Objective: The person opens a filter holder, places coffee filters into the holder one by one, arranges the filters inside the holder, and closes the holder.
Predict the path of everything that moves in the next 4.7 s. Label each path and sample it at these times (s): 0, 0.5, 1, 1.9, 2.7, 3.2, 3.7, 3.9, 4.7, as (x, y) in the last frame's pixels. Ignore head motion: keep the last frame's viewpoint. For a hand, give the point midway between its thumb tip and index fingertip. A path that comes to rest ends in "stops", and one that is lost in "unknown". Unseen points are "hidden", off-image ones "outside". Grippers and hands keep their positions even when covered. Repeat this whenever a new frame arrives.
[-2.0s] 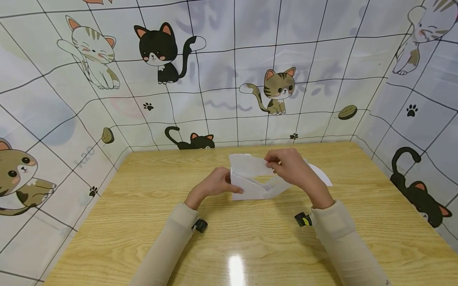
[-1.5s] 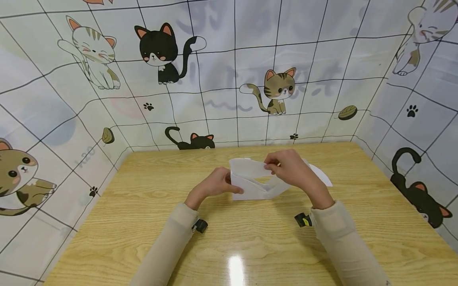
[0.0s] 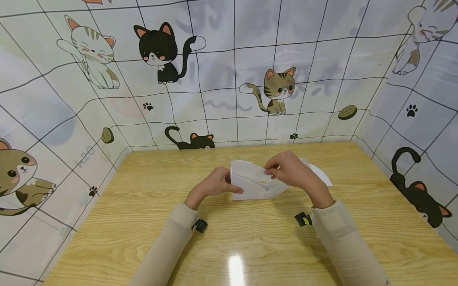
white paper coffee filter: (249, 172) (249, 173) (248, 173) (249, 174) (249, 177) (248, 179) (248, 180) stops
right hand: (268, 173) (267, 175) (267, 177) (267, 179) (267, 182) (268, 185) stops

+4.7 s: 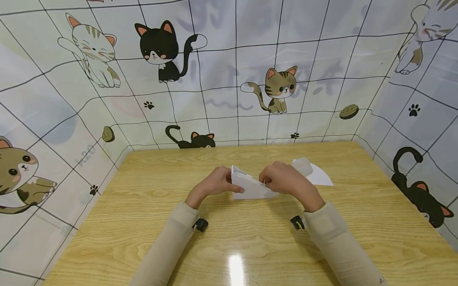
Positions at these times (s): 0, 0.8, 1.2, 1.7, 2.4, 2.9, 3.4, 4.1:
right hand: (269, 186) (269, 184) (270, 176) (279, 162) (300, 148) (310, 146) (314, 148) (317, 154)

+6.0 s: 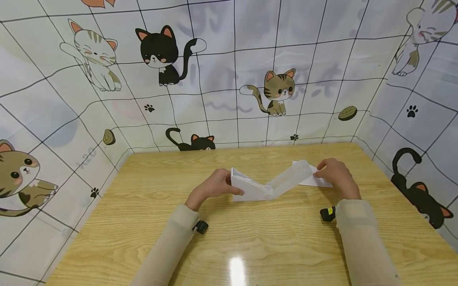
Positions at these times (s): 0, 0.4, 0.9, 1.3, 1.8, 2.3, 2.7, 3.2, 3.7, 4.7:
white paper coffee filter: (313, 178) (312, 178) (313, 177) (313, 179) (313, 180) (313, 176) (313, 164) (312, 151) (308, 146) (287, 145)
right hand: (320, 172) (321, 172) (324, 173) (323, 178) (325, 175) (326, 171) (327, 161) (330, 148) (327, 143) (306, 143)

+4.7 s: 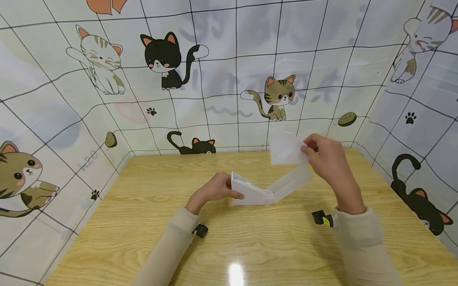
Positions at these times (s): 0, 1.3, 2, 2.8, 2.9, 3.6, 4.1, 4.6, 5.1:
white paper coffee filter: (286, 149) (261, 163) (254, 168) (248, 171) (248, 172) (248, 173) (249, 175) stops
right hand: (306, 147) (280, 159) (272, 163) (265, 168) (265, 169) (264, 171) (265, 172) (265, 175) (265, 178)

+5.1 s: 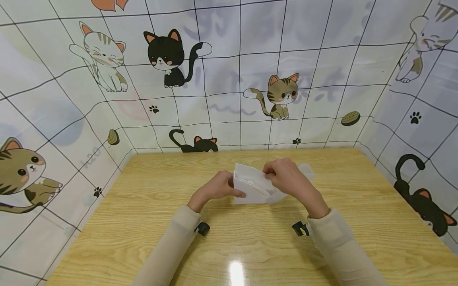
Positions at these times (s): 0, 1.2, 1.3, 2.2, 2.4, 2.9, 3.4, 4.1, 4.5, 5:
white paper coffee filter: (251, 176) (251, 178) (251, 178) (250, 183) (250, 184) (250, 185) (250, 187) hidden hidden hidden
right hand: (268, 177) (268, 180) (267, 181) (267, 185) (268, 186) (269, 188) (267, 189) (278, 177) (292, 166) (309, 165)

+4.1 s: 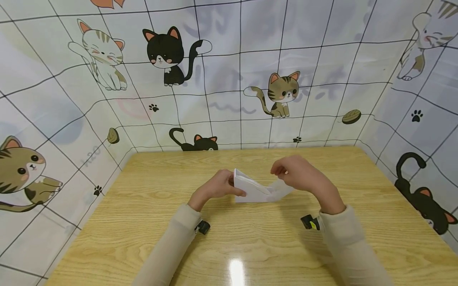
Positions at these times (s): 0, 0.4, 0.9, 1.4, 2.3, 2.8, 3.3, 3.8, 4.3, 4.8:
right hand: (278, 176) (292, 165) (309, 163) (310, 173) (308, 171) (306, 170) (302, 169) (297, 167) (292, 166) (287, 165)

